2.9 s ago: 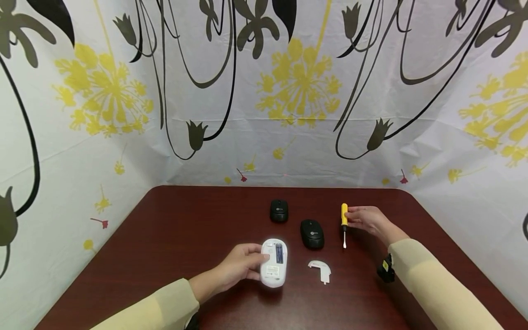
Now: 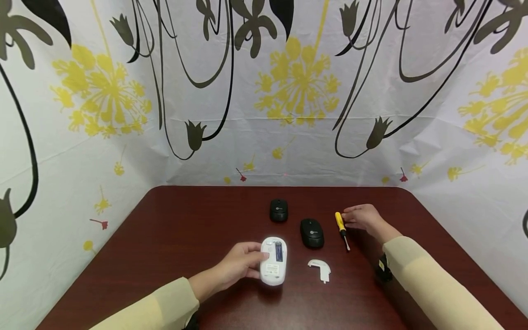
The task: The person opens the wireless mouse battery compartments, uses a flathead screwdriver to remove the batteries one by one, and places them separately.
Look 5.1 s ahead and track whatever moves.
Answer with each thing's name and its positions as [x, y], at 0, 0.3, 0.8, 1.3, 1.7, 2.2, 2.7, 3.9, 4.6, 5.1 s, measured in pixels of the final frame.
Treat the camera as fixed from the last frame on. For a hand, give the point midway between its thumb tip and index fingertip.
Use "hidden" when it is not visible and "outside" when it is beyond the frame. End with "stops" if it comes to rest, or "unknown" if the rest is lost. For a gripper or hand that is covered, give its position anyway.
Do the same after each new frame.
blue AA battery: [279, 252] [280, 252] [280, 252] [281, 254] [282, 255] [284, 258] [283, 261] [301, 242] [331, 248] [338, 258]
right hand: [348, 215] [345, 209] [327, 210] [302, 225] [290, 241] [287, 248] [286, 253] [307, 235] [331, 238] [339, 251]

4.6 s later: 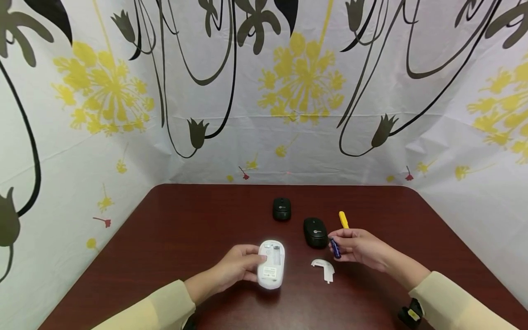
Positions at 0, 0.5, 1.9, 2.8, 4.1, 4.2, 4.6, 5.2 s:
white wireless mouse: [271, 264] [268, 263] [240, 239] [193, 225] [175, 224] stops
blue AA battery: [335, 248] [342, 259] [340, 266] stops
left hand: [273, 257] [271, 255] [241, 233] [192, 220] [172, 220] stops
right hand: [335, 238] [343, 251] [342, 261] stops

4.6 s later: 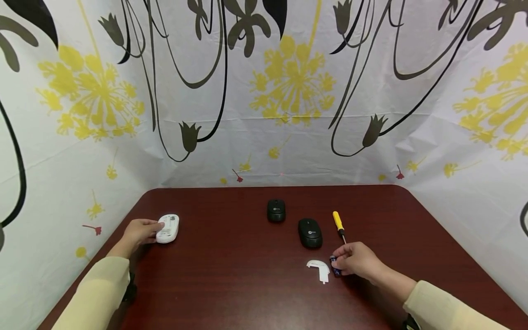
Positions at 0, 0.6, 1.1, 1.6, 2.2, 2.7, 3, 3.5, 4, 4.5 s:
left hand: [165, 226] [164, 226] [163, 224] [170, 213] [239, 218] [281, 228] [294, 230] [304, 233] [308, 234] [310, 234]
right hand: [338, 262] [338, 262] [340, 258] [343, 236] [334, 221] [325, 229] [323, 231] [323, 236] stops

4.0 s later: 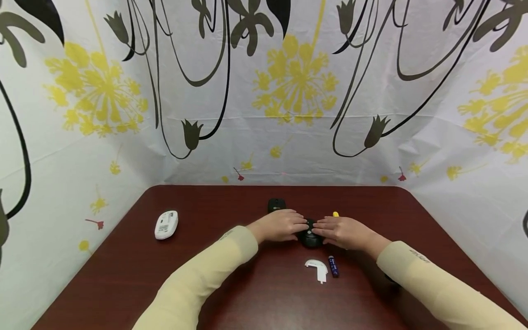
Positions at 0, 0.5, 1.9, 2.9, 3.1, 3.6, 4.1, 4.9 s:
larger black wireless mouse: [309, 234] [310, 234] [306, 221] [295, 231] [294, 234] [290, 243] [287, 250] [281, 257]
black battery cover: hidden hidden hidden hidden hidden [293, 232] [290, 236] [285, 243]
left hand: [308, 233] [309, 234] [304, 220] [294, 222] [293, 225] [285, 233] [283, 239] [278, 247]
right hand: [323, 238] [322, 238] [321, 222] [306, 225] [305, 226] [301, 230] [300, 237] [293, 245]

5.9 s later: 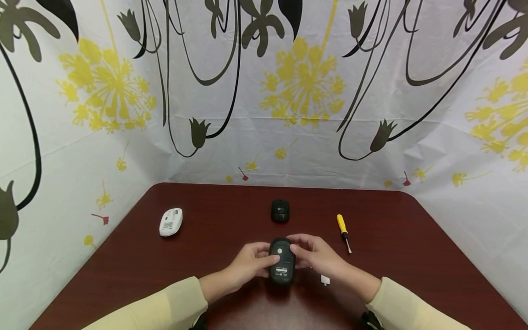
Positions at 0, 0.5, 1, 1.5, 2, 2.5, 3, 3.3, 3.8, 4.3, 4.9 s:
black battery cover: [286, 247] [285, 246] [286, 247] [287, 246] [287, 240] [291, 232] [297, 224] [300, 226] [303, 234] [299, 243] [296, 244]
right hand: [293, 243] [286, 244] [285, 247] [287, 246] [288, 243] [292, 235] [303, 224] [308, 225] [310, 233] [307, 243] [304, 246]

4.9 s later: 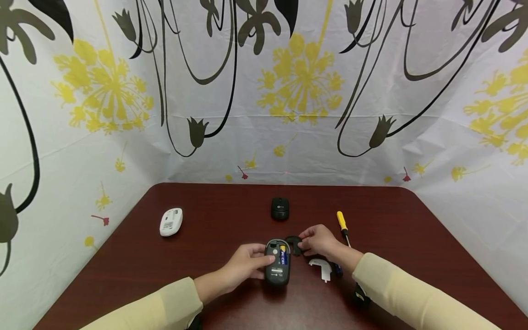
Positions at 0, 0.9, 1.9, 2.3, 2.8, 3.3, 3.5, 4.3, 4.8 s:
right hand: [304, 243] [304, 243] [309, 235] [321, 218] [339, 209] [350, 210] [351, 212] [348, 217] [345, 218]

